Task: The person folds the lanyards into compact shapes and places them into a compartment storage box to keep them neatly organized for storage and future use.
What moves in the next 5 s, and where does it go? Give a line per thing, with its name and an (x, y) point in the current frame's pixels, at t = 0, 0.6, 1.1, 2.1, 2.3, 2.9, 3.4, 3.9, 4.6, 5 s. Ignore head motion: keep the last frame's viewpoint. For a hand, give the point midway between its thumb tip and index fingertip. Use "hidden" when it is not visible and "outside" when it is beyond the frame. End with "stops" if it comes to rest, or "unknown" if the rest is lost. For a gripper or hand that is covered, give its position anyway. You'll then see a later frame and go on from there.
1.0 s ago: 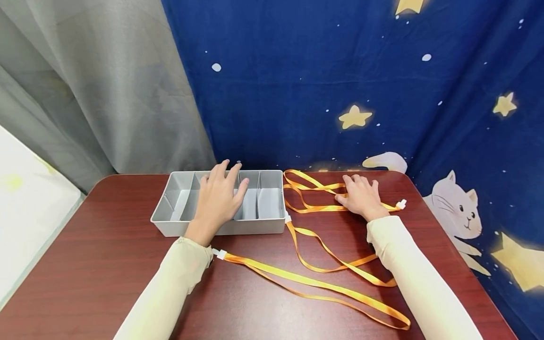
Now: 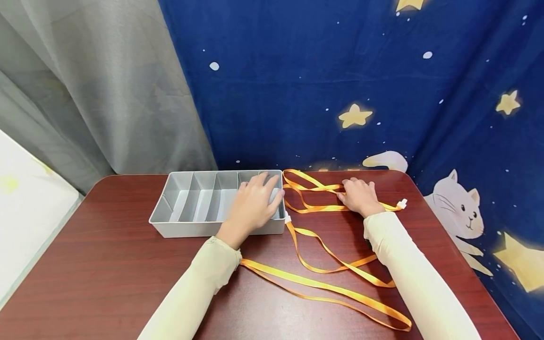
orange lanyard with white clip: (323, 187) (323, 187) (323, 187) (326, 171) (324, 168) (320, 166) (322, 163) (325, 168) (321, 180) (322, 183)
left hand: (276, 184) (298, 190) (304, 191) (309, 180) (312, 180) (317, 176) (318, 176) (319, 183) (320, 182) (322, 174)
right hand: (337, 191) (334, 193) (333, 192) (330, 167) (329, 165) (324, 158) (330, 150) (328, 148) (323, 151) (318, 154)

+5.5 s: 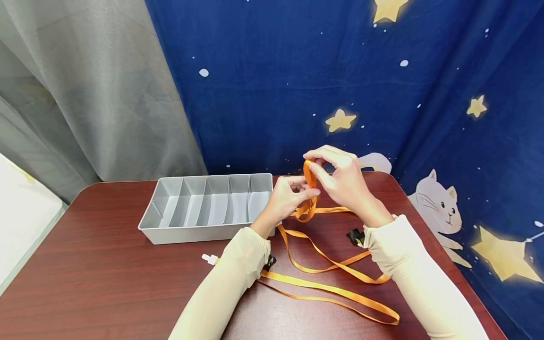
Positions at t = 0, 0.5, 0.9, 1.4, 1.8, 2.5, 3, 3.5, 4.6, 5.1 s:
orange lanyard with white clip: (309, 186) (310, 184) (310, 186) (309, 188) (306, 182) (292, 179) (283, 176) stops
left hand: (314, 190) (312, 193) (308, 199) (305, 200) (301, 190) (282, 164) (279, 156) (284, 156) stops
right hand: (302, 161) (304, 158) (306, 153) (306, 159) (316, 162) (298, 199) (288, 198) (284, 180) (281, 186) (271, 194)

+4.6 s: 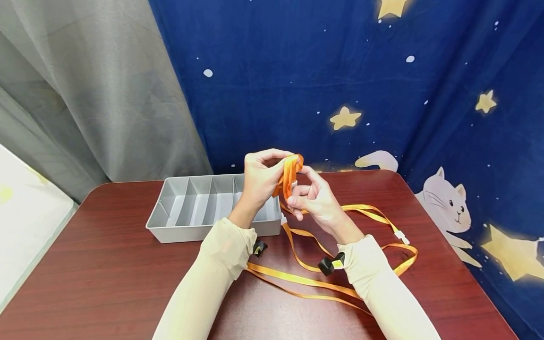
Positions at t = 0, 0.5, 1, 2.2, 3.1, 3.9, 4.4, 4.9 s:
orange lanyard with white clip: (289, 175) (287, 176) (285, 178) (284, 181) (285, 187) (290, 189) stops
left hand: (290, 156) (291, 157) (290, 158) (281, 160) (275, 167) (278, 176) stops
right hand: (285, 185) (275, 193) (272, 199) (276, 197) (282, 200) (290, 199) (293, 187) (295, 179)

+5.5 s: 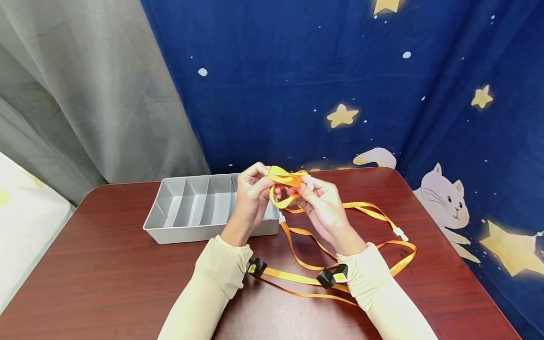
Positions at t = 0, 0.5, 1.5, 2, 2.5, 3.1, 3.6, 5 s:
left hand: (268, 177) (263, 168) (271, 167) (270, 163) (267, 164) (278, 177) (290, 191) (287, 205)
right hand: (289, 182) (279, 199) (279, 197) (274, 205) (275, 202) (278, 197) (281, 200) (284, 192)

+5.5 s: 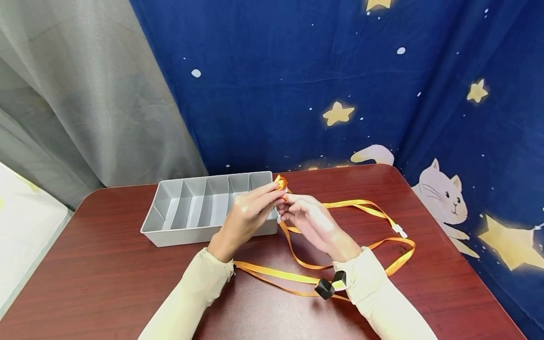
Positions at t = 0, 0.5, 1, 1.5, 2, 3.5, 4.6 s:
orange lanyard with white clip: (281, 186) (281, 189) (282, 193) (283, 195) (277, 196) (260, 195) (259, 205)
left hand: (277, 198) (273, 195) (273, 198) (274, 199) (270, 197) (252, 223) (254, 222)
right hand: (278, 203) (276, 198) (269, 197) (272, 196) (272, 197) (259, 197) (256, 207)

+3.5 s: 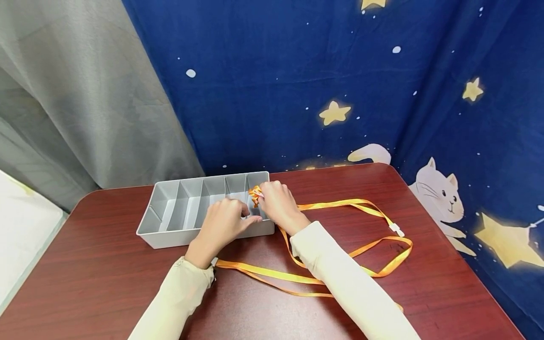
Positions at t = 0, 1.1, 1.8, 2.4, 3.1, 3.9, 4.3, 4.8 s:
orange lanyard with white clip: (256, 195) (255, 206) (262, 206) (257, 206) stops
left hand: (249, 224) (251, 223) (250, 222) (258, 202) (289, 202) (300, 212) (301, 213) (304, 208)
right hand: (256, 198) (253, 207) (253, 196) (284, 191) (313, 202) (319, 206) stops

